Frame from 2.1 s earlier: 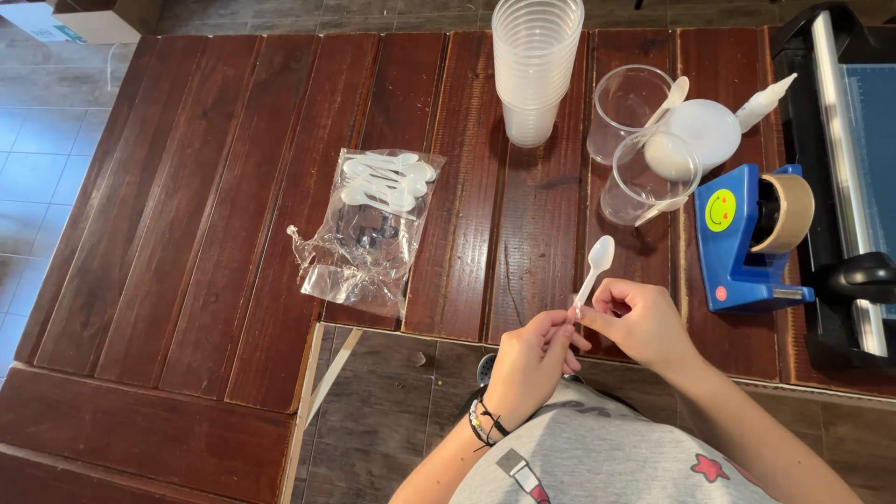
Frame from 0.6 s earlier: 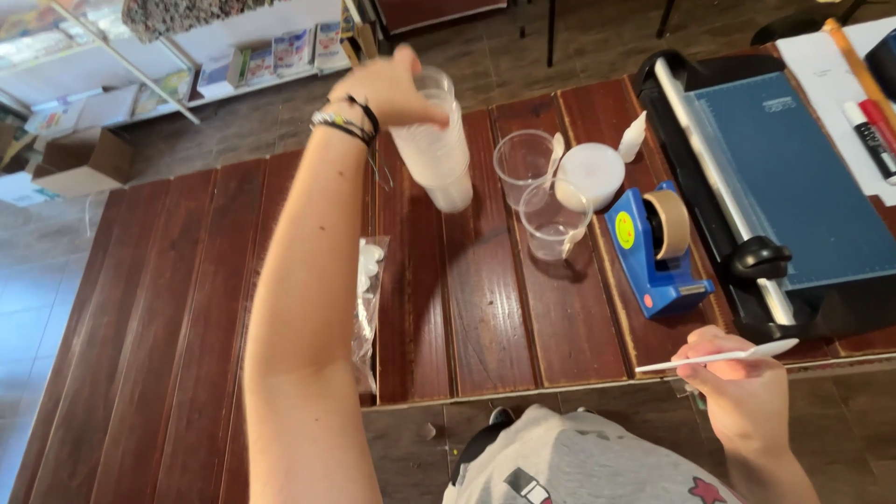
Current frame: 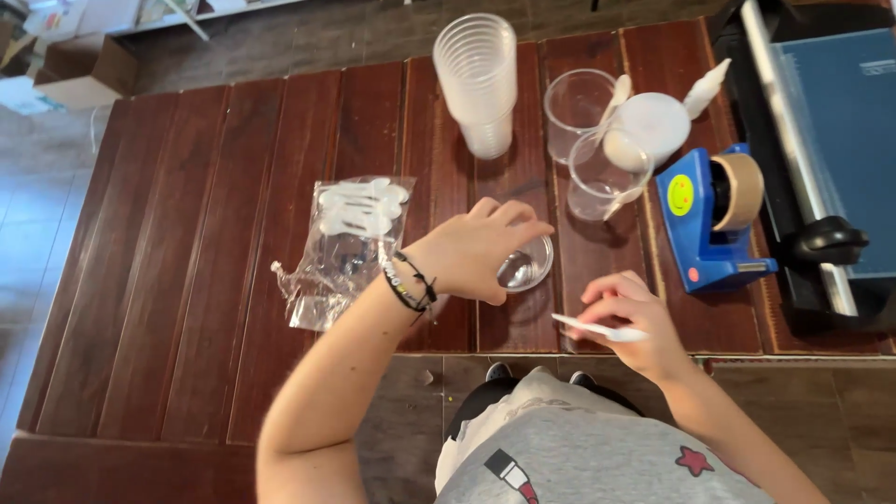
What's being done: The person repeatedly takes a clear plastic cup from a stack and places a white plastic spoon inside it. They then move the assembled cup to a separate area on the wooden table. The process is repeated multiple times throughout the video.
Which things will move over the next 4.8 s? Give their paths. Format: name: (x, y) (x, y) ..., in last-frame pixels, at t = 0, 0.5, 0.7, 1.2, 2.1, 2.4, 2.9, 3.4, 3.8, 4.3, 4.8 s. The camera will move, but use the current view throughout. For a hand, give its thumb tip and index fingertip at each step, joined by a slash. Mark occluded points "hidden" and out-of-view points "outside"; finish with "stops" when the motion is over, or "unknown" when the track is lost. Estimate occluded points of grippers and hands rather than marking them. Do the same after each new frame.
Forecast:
clear plastic cup: (521, 260) (517, 259) (519, 259) (512, 261) (515, 260) (517, 260) (539, 233) (608, 29) (605, 50) (589, 55) (589, 55)
white plastic spoon: (602, 329) (552, 301) (548, 294) hidden hidden hidden hidden (638, 9) (625, 46) (618, 62) (618, 62)
left hand: (492, 293)/(547, 233) (554, 281)/(543, 239) (556, 280)/(538, 243) (539, 270)/(542, 237) (535, 269)/(542, 236) (538, 270)/(544, 236) (532, 264)/(574, 193) (630, 32)/outside (624, 75)/outside (694, 300)/(687, 273) (698, 293)/(689, 265)
right hand: (569, 333)/(581, 324) (529, 300)/(545, 298) (525, 296)/(543, 292) (553, 308)/(563, 304) (515, 291)/(536, 267) (493, 299)/(525, 250) (598, 333)/(605, 290) (808, 380)/(808, 364) (802, 363)/(793, 346) (722, 254)/(716, 265) (724, 235)/(721, 256)

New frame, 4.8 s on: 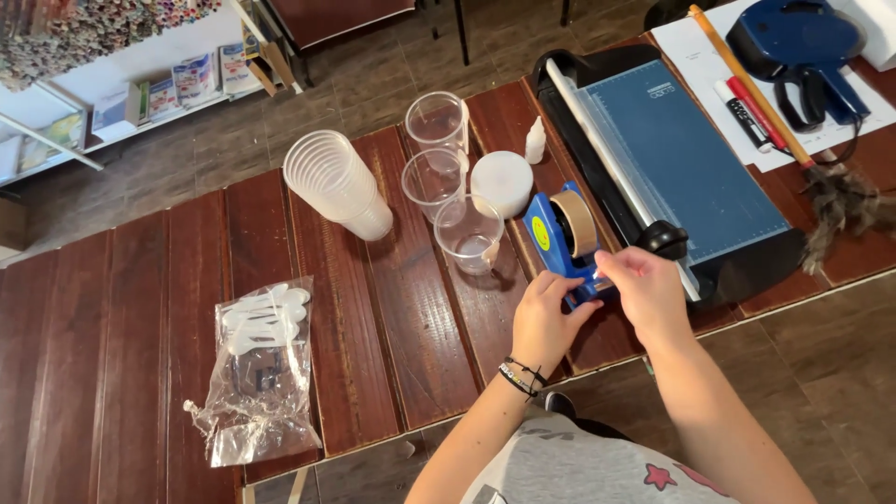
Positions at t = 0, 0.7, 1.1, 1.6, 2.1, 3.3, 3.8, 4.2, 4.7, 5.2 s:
white plastic spoon: hidden hidden hidden hidden hidden hidden (249, 430) outside (343, 451) (445, 365)
clear plastic bag of spoons: (260, 371) (260, 371) (260, 371) (260, 371) (260, 371) (262, 374) (218, 452) (212, 483) stops
piece of clear tape: hidden (614, 296) (618, 296) (610, 290) hidden (569, 393) (525, 392) (552, 367) (495, 359) (532, 385)
left hand: (596, 306)/(581, 283) (599, 302)/(580, 282) (599, 303)/(584, 276) (595, 293)/(609, 283) (483, 359)/(483, 343) (286, 399)/(280, 380) (224, 486)/(240, 462) outside (331, 457)/(298, 442) (446, 361)/(425, 332)
right hand: (592, 254)/(597, 271) (616, 310)/(627, 342) (622, 299)/(630, 346) (606, 294)/(630, 338) (626, 399)/(674, 375) (598, 425)/(567, 367) (566, 467)/(534, 374) (540, 406)/(556, 357) (533, 409)/(497, 355) (596, 390)/(537, 391)

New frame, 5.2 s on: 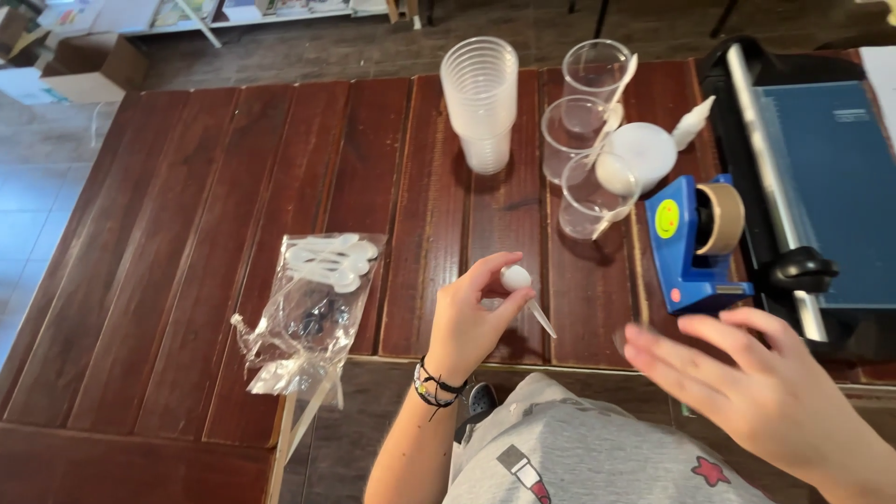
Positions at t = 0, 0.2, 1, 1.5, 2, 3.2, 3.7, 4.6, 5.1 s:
clear plastic cup: hidden hidden hidden hidden hidden hidden (481, 71) (502, 262) (502, 270)
white plastic spoon: (528, 298) (545, 298) (579, 311) (588, 316) (588, 325) (595, 321) (670, 343) (590, 332) (547, 319)
piece of clear tape: (623, 340) (683, 364) (641, 341) hidden hidden (596, 333) hidden hidden hidden
left hand: (530, 295)/(519, 261) (545, 295)/(537, 265) (583, 303)/(582, 265) (591, 302)/(591, 261) (591, 311)/(593, 272) (601, 305)/(604, 266) (493, 104)/(503, 39) (479, 279)/(532, 259) (522, 313)/(532, 251)
right hand: (691, 366)/(630, 345) (709, 362)/(694, 356) (600, 372)/(643, 347) (579, 353)/(624, 339) (567, 360)/(619, 325) (596, 360)/(597, 348) (650, 368)/(653, 364) (571, 334)/(575, 328) (531, 317)/(535, 312)

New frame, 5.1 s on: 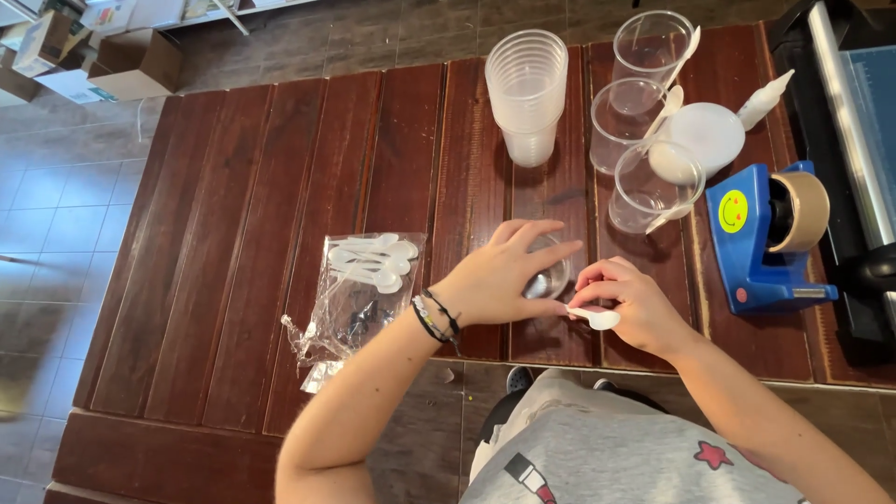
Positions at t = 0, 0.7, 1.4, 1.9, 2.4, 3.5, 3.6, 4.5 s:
clear plastic cup: (545, 269) (549, 267) (544, 273) (547, 271) (545, 271) (577, 60) stops
white plastic spoon: (591, 316) (576, 307) (561, 296) hidden hidden (603, 56) (606, 58) (608, 66)
left hand: (566, 313)/(575, 248) (578, 295)/(577, 248) (568, 281)/(573, 241) (567, 279)/(573, 240) (562, 307)/(575, 242) (594, 76)/(587, 22) (598, 80)/(591, 20) (764, 308)/(755, 274)
right hand: (574, 313)/(578, 309) (565, 295)/(574, 293) (564, 303)/(569, 304) (537, 297)/(566, 286) (515, 311)/(556, 261) (794, 380)/(796, 377) (799, 377)/(803, 371) (789, 246)/(781, 268)

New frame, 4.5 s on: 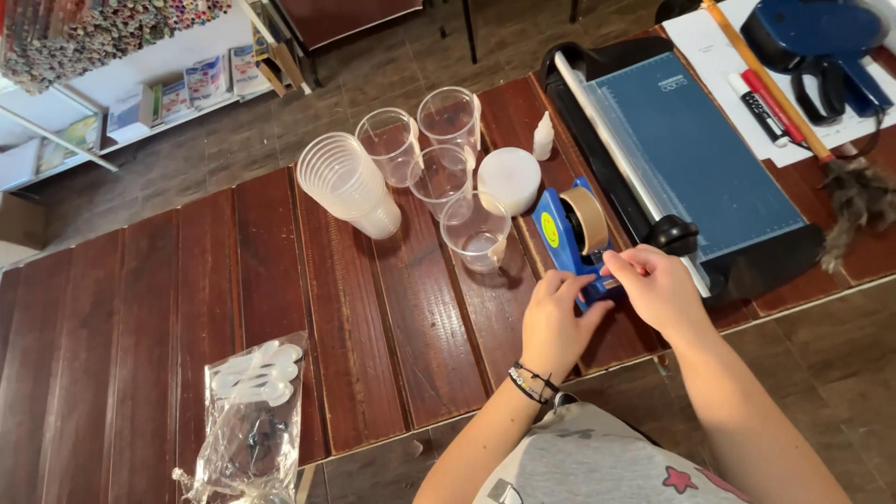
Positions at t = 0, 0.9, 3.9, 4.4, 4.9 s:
white plastic spoon: hidden hidden hidden (280, 437) outside
clear plastic bag of spoons: (252, 420) (252, 420) (273, 401) (258, 469) (258, 500)
left hand: (607, 308)/(591, 281) (602, 301)/(599, 272) (277, 421)/(281, 400) (270, 481)/(271, 453) outside
right hand: (600, 253)/(605, 271) (625, 303)/(621, 337) unknown

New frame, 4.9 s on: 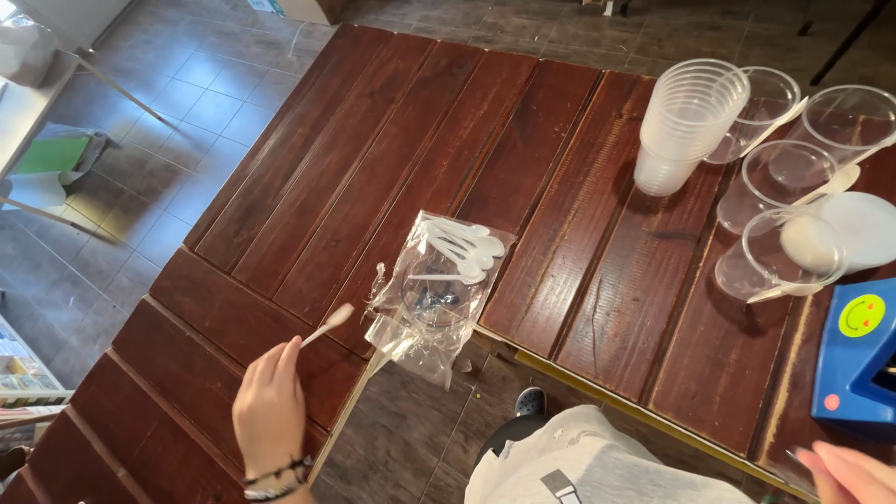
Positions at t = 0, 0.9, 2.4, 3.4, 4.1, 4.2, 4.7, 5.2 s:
clear plastic cup: hidden hidden (703, 93) (658, 293) (665, 305) (661, 305) (660, 295) (656, 299)
white plastic spoon: (325, 328) (684, 342) (736, 439) (755, 429) (675, 348) (672, 345) hidden hidden
left hand: (296, 361)/(308, 336) (650, 390)/(662, 373) (735, 134)/(754, 40) (642, 318)/(714, 283) (675, 355)/(687, 303) (673, 347)/(685, 303) (674, 332)/(684, 302) (674, 325)/(691, 300)

